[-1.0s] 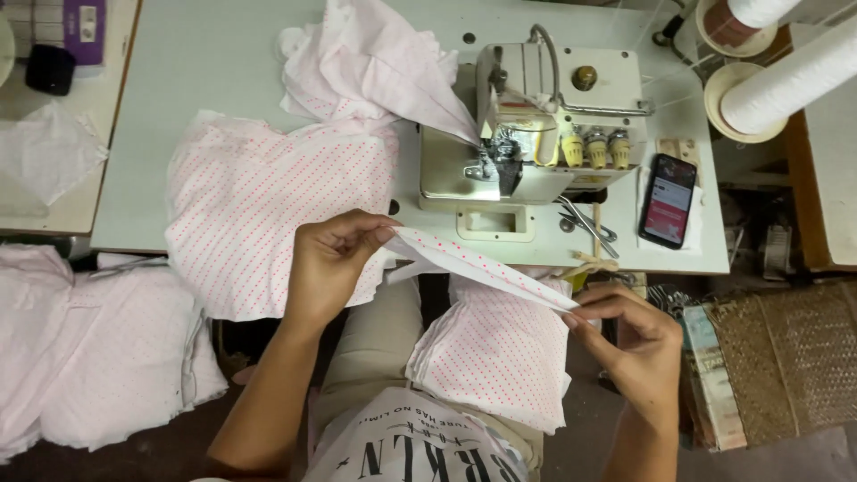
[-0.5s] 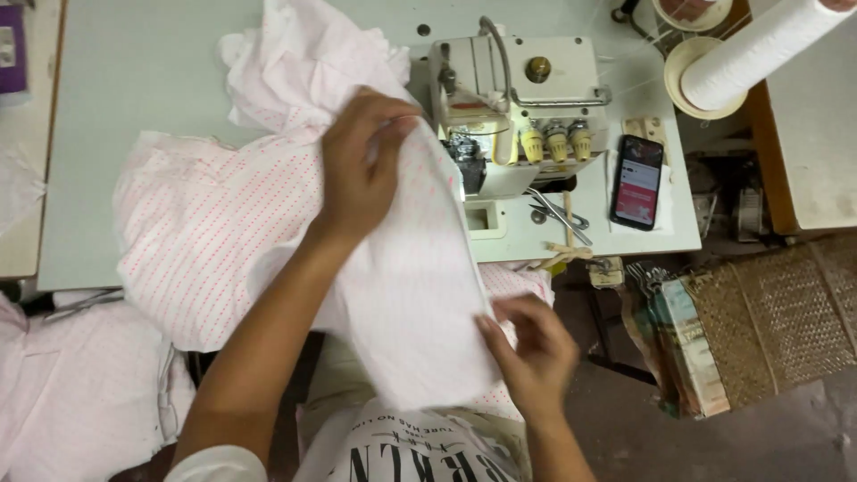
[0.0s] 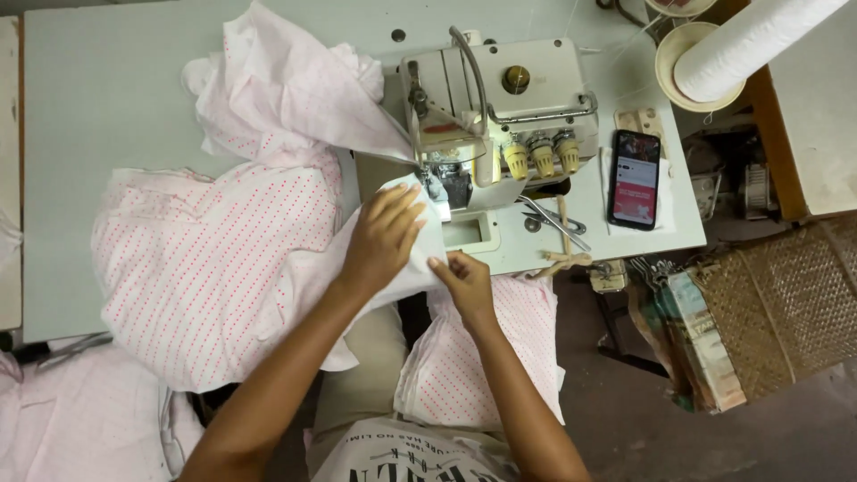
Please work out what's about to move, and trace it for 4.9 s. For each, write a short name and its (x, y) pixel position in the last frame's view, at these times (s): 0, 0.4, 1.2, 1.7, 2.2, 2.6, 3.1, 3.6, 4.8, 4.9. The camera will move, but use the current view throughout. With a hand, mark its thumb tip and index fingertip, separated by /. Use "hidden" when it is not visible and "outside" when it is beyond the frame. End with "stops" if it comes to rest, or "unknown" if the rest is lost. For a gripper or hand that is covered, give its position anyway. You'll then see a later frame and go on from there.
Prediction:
pink-dotted white fabric piece: (368, 268) (390, 262) (329, 234) (327, 176) (316, 187) (323, 86) (305, 99) stops
pink-dotted white fabric piece: (208, 268) (208, 268) (208, 268) (208, 268) (208, 268) (208, 268) (211, 273) (195, 283) (271, 338) (306, 305)
left hand: (426, 219)/(426, 205) (423, 204)/(422, 178) (422, 239)/(414, 198) (394, 139)/(376, 102) (385, 266)/(343, 215) (314, 80)/(289, 19) (325, 216)/(322, 209) (320, 205)/(320, 211) (391, 209)/(394, 206) (402, 223)/(407, 205)
right hand: (430, 260)/(431, 263) (461, 260)/(462, 257) (441, 279)/(439, 282) (437, 215)/(446, 243) (493, 278)/(498, 308) (503, 293)/(510, 325) (439, 301)/(443, 323) (310, 268)/(314, 223) (405, 309)/(397, 308) (435, 312)/(429, 316)

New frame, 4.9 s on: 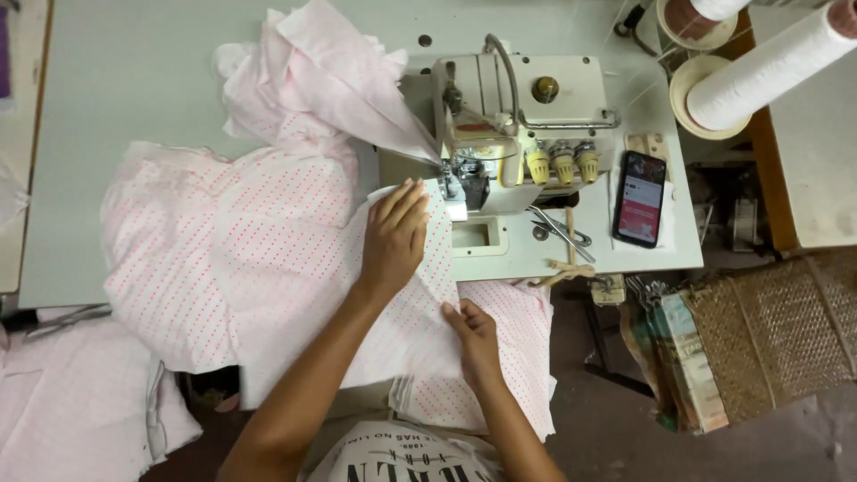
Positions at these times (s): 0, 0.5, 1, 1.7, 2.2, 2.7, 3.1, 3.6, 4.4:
pink-dotted white fabric piece: (335, 281) (358, 262) (363, 267) (363, 267) (363, 267) (363, 267) (363, 267) (353, 256) (347, 276)
pink-dotted white fabric piece: (495, 355) (480, 353) (483, 348) (584, 313) (459, 421) (328, 437) (362, 311) (392, 279) (386, 297)
left hand: (425, 214)/(431, 197) (447, 284)/(447, 266) (421, 400)/(411, 395) (567, 297)/(566, 285) (316, 362)/(305, 372) (196, 345)/(180, 340) (458, 191)/(445, 184) (450, 211)/(452, 215) (441, 212)/(441, 209)
right hand: (445, 306)/(439, 310) (489, 330)/(484, 327) (507, 364)/(500, 353) (656, 336)/(667, 334) (566, 405)/(541, 398) outside (448, 314)/(448, 310) (447, 275)/(452, 269) (444, 322)/(446, 318)

